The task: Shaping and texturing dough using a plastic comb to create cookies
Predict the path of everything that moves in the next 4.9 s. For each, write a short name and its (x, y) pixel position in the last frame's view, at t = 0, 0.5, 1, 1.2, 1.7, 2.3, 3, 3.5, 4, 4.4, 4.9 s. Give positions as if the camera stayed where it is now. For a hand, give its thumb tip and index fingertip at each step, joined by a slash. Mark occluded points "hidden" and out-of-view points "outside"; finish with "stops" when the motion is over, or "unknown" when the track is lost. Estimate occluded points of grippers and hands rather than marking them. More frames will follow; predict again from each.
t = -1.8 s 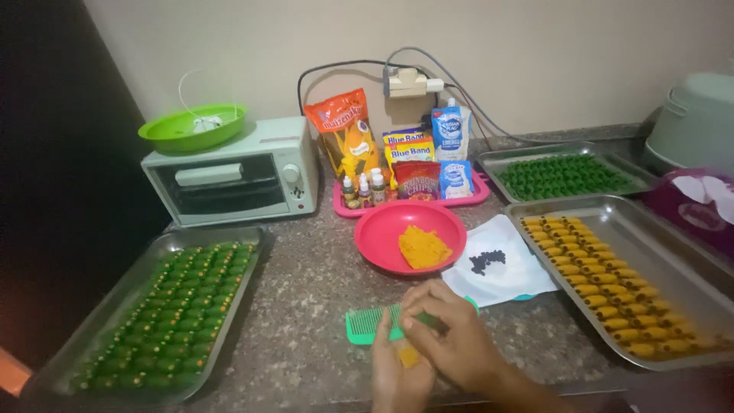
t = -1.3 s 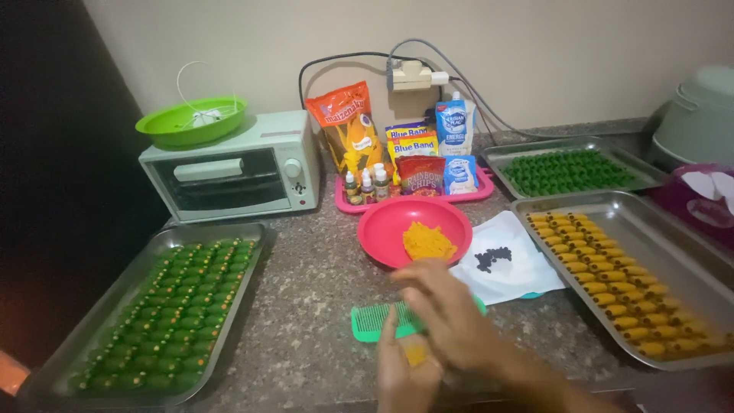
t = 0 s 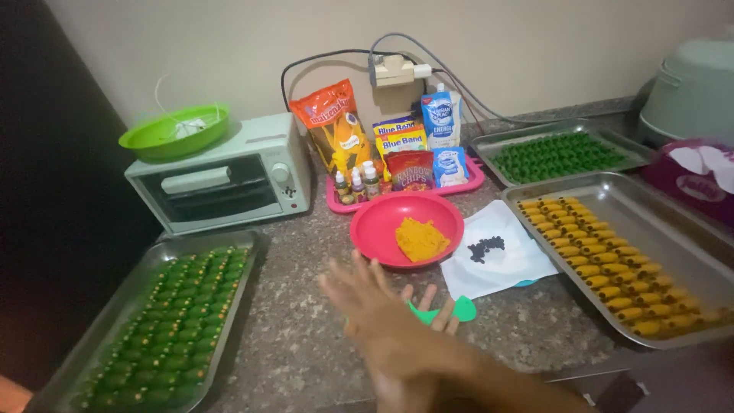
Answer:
green plastic comb: (427, 314) (390, 324) (379, 325) (372, 318) (377, 339) (434, 310) (481, 329) (412, 303) (413, 315) (422, 314) (419, 323)
small piece of yellow dough: hidden (415, 366) (419, 367) (421, 367) (427, 368) (466, 329) (489, 336) (397, 299) (401, 309) (408, 310) hidden
left hand: (398, 307)/(406, 282) (368, 313)/(401, 280) (360, 317)/(383, 272) (337, 327)/(362, 268) (345, 351)/(368, 286) (396, 315)/(432, 271) (456, 324)/(496, 281) (375, 297)/(414, 265) (380, 306)/(415, 281) (384, 305)/(420, 284) (396, 299)/(440, 288)
right hand: (337, 329)/(331, 278) (371, 299)/(350, 255) (369, 317)/(364, 272) (380, 323)/(379, 273) (388, 278)/(396, 222) (462, 341)/(454, 328) (468, 272)/(446, 260) (452, 342)/(437, 328) (444, 266)/(442, 274) (433, 223)/(440, 230) (377, 271)/(379, 271)

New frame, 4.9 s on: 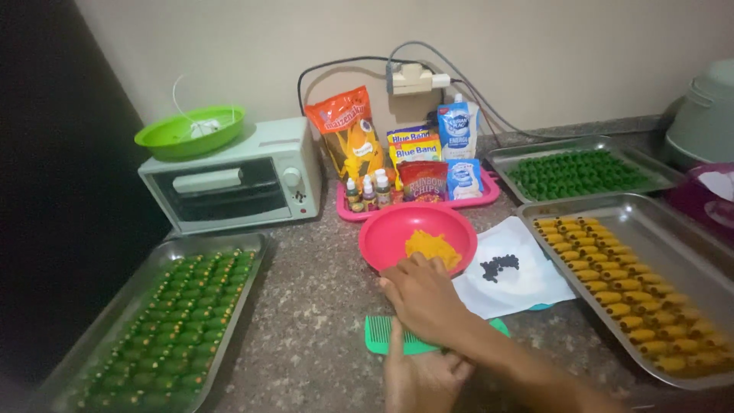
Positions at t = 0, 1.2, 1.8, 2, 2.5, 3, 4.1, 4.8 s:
green plastic comb: (422, 338) (418, 337) (423, 334) (425, 335) (425, 333) (423, 339) (442, 334) (446, 337)
small piece of yellow dough: hidden hidden (413, 325) (417, 324) (415, 324) (415, 327) (423, 324) (428, 326)
left hand: (400, 312)/(446, 302) (400, 316)/(434, 292) (395, 318)/(434, 300) (398, 316)/(438, 307) (395, 318)/(433, 309) (400, 318)/(432, 316) (406, 312)/(450, 301) (412, 314)/(452, 304)
right hand: (382, 283)/(384, 281) (396, 296)/(386, 284) (428, 301)/(419, 291) (429, 336)/(424, 314) (423, 330)/(421, 323) (430, 328)/(436, 324) (541, 262)/(528, 271) (475, 291)/(474, 291)

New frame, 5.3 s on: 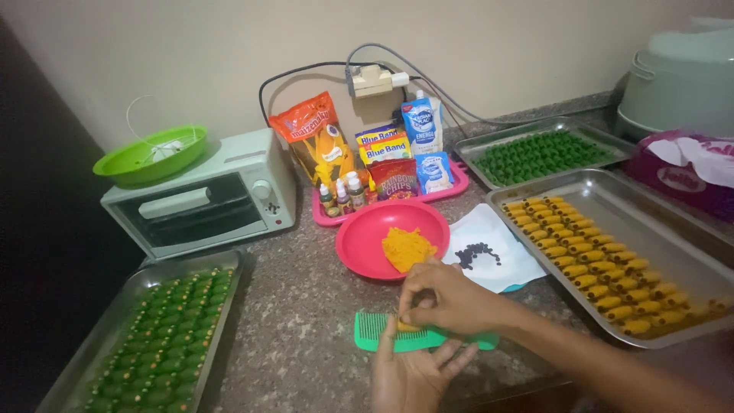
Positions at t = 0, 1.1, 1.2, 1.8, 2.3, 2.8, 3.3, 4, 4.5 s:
left hand: (392, 313)/(425, 291) (386, 315)/(425, 300) (386, 315)/(425, 299) (386, 317)/(424, 301) (385, 322)/(415, 305) (387, 321)/(418, 306) (383, 318)/(420, 304) (385, 319)/(419, 311) (384, 317)/(415, 306)
right hand: (400, 319)/(406, 321) (486, 244)/(484, 253) (509, 247)/(504, 257) (502, 262)/(504, 265) (393, 329)/(402, 332) (386, 332)/(390, 327) (411, 331)/(407, 319) (405, 343)/(404, 318) (404, 342)/(402, 318)

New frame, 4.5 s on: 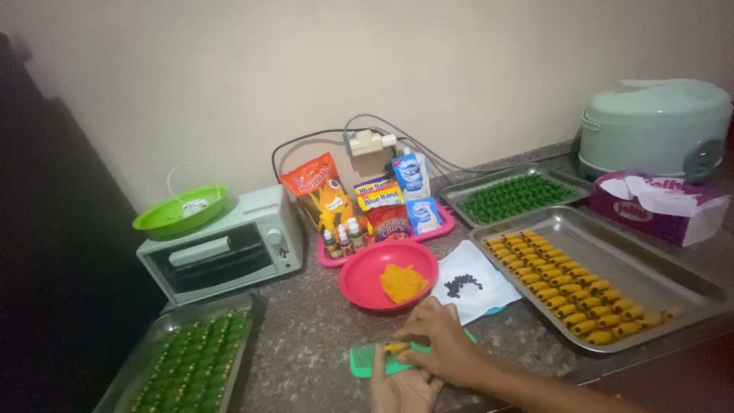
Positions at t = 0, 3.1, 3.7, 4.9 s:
green plastic comb: (404, 356) (388, 356) (390, 357) (314, 289)
left hand: (381, 343)/(407, 332) (359, 349)/(388, 331) (359, 356)/(389, 338) (293, 280)/(315, 265)
right hand: (396, 359)/(394, 339) (408, 291)/(400, 271) (409, 278)/(406, 278) (402, 269)/(399, 274)

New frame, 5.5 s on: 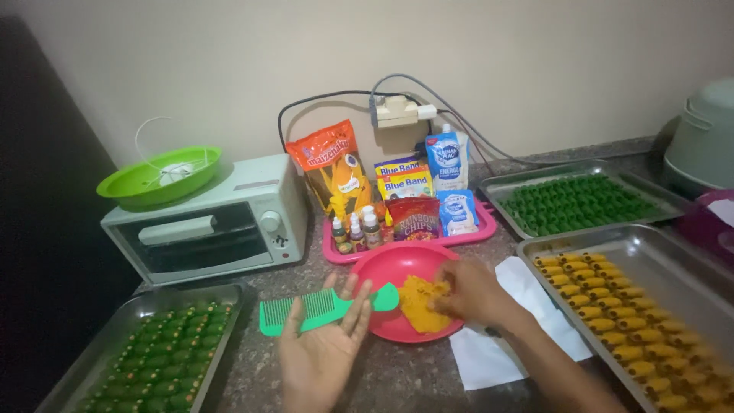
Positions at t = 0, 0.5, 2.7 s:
green plastic comb: (327, 309) (328, 309) (352, 278)
left hand: (300, 296)/(334, 274) (300, 295)/(333, 272) (308, 355)/(361, 305)
right hand: (430, 302)/(444, 295) (441, 280)/(447, 289) (334, 274)/(336, 216)

